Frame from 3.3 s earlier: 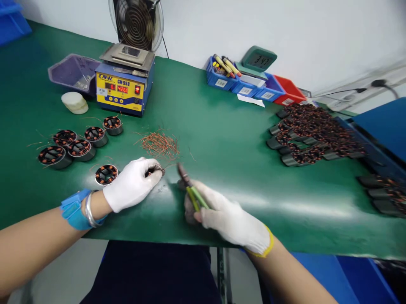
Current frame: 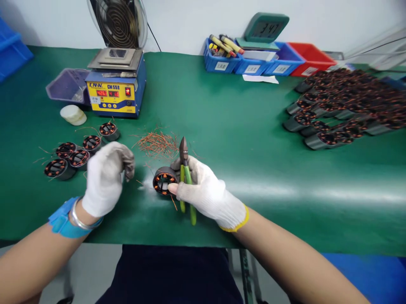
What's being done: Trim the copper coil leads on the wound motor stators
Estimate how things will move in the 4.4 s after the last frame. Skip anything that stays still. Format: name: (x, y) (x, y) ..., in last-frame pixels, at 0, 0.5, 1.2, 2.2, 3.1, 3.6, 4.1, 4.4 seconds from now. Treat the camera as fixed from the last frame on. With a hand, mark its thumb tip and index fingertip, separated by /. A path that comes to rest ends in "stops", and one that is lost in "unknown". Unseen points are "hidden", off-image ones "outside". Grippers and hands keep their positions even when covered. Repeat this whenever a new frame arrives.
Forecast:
green-handled wire cutters: (186, 177) (186, 178) (181, 193) (168, 222) (189, 193) (188, 192) (193, 185) (183, 174)
copper-wound motor stator: (165, 182) (165, 179) (139, 160) (153, 198) stops
left hand: (130, 151)/(131, 163) (151, 163)/(144, 168) (141, 158)/(141, 147) (139, 153)/(140, 147) (164, 185)/(170, 163) (164, 184)/(170, 163) (163, 187)/(167, 161) (156, 191)/(169, 159)
right hand: (166, 186)/(174, 169) (166, 183)/(176, 169) (160, 189)/(167, 185) (169, 223)/(154, 214) (194, 200)/(186, 185) (190, 197)/(183, 184) (190, 187)/(184, 177) (189, 178)/(183, 170)

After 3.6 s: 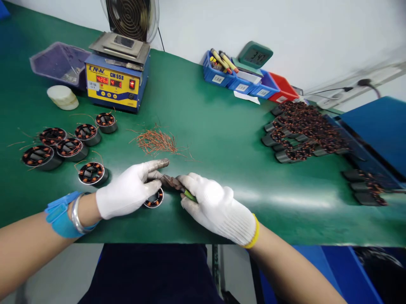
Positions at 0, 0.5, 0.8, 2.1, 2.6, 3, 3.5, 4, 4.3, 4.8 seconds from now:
green-handled wire cutters: (185, 192) (191, 185) (184, 174) (260, 172) (254, 180) stops
copper-wound motor stator: (93, 175) (93, 175) (93, 175) hidden (143, 173) (151, 171) (152, 173) (153, 176) stops
left hand: (165, 182)/(168, 162) (165, 185)/(166, 159) (158, 189)/(169, 158) unknown
right hand: (186, 197)/(180, 184) (187, 187)/(181, 177) (188, 178)/(182, 170) (252, 163)/(254, 159) (225, 168)/(234, 154) (158, 177)/(161, 168) (173, 169)/(166, 158) (170, 171)/(157, 156) (155, 180)/(153, 167) (163, 169)/(163, 171)

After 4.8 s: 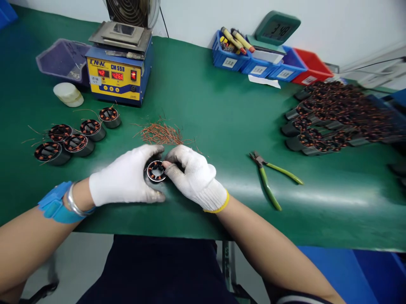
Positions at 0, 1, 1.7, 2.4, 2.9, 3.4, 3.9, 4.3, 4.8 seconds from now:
copper-wound motor stator: (156, 171) (154, 175) (155, 175) (163, 181) (166, 184) (165, 182) (168, 177) (171, 181) (173, 186)
left hand: (163, 184)/(163, 154) (162, 185)/(153, 170) (166, 184)/(160, 168) (162, 182)/(169, 180) (165, 181)/(171, 182) (167, 189)/(176, 171) (167, 185)/(171, 168) unknown
right hand: (166, 164)/(166, 165) (179, 182)/(174, 182) (168, 179)/(170, 182) (182, 182)/(186, 190) (185, 169)/(182, 174) (171, 184)/(177, 191) (181, 186)/(184, 193) (186, 184)/(189, 190) (190, 182)/(192, 189)

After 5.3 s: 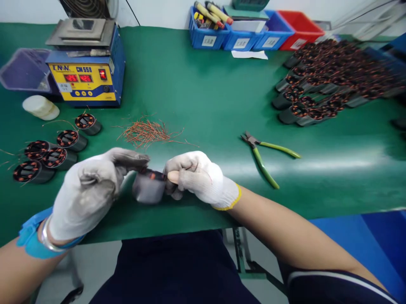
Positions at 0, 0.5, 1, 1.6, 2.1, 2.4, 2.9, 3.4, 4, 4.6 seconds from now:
green-handled wire cutters: (263, 154) (263, 154) (256, 158) (266, 164) (212, 175) (184, 196) (179, 186) (164, 162) (171, 156) (178, 150)
copper-wound motor stator: (149, 187) (147, 177) (142, 177) (140, 170) (138, 166) (141, 167) (142, 168) (151, 185) (155, 171) (158, 164)
right hand: (167, 180)/(172, 188) (167, 178)/(167, 174) (228, 162)/(226, 153) (266, 174)/(265, 158) (205, 192)/(194, 165) (174, 212)/(167, 194) (171, 202)/(166, 191) (152, 182)/(158, 166) (157, 178)/(161, 158) (156, 172)/(167, 150)

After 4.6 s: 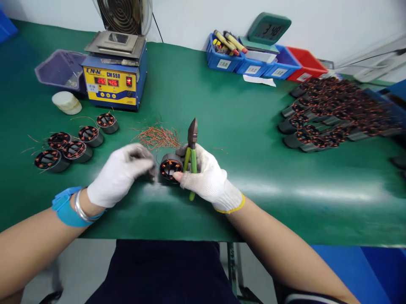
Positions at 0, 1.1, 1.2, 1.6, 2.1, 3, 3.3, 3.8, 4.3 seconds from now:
green-handled wire cutters: (191, 158) (188, 164) (193, 160) (190, 163) (195, 160) (194, 175) (161, 206) (192, 173) (189, 176)
copper-wound motor stator: (171, 169) (172, 177) (177, 169) (176, 171) (183, 164) (154, 181) (150, 180) (152, 184) (148, 184)
left hand: (149, 161)/(144, 160) (151, 164)/(144, 174) (129, 142)/(130, 155) (142, 147)/(137, 163) (121, 135)/(124, 149) (161, 178)/(162, 173) (160, 172)/(160, 179) (156, 174)/(160, 145) (159, 173)/(162, 147)
right hand: (169, 176)/(180, 157) (170, 180)/(175, 160) (173, 174)/(181, 156) (169, 173)/(177, 158) (173, 165)/(182, 153) (177, 186)/(177, 168) (163, 201)/(155, 194) (187, 183)/(178, 163) (194, 182)/(185, 168)

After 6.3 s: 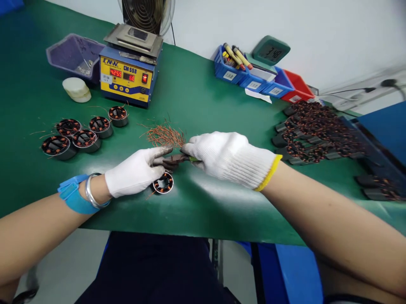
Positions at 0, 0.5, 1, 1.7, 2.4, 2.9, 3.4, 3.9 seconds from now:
green-handled wire cutters: (189, 158) (176, 196) (208, 191) (251, 183) stops
copper-wound motor stator: (162, 182) (170, 183) (231, 173) (291, 163) stops
copper-wound motor stator: (118, 116) (119, 116) (119, 117) (170, 186) (164, 183) stops
left hand: (167, 171)/(175, 145) (124, 119)/(112, 104) (124, 125)/(118, 116) (169, 190)/(173, 158) (178, 193)/(169, 142) (172, 192)/(168, 140) (173, 190)/(175, 143) (168, 192)/(176, 145)
right hand: (197, 156)/(193, 154) (177, 189)/(173, 184) unknown

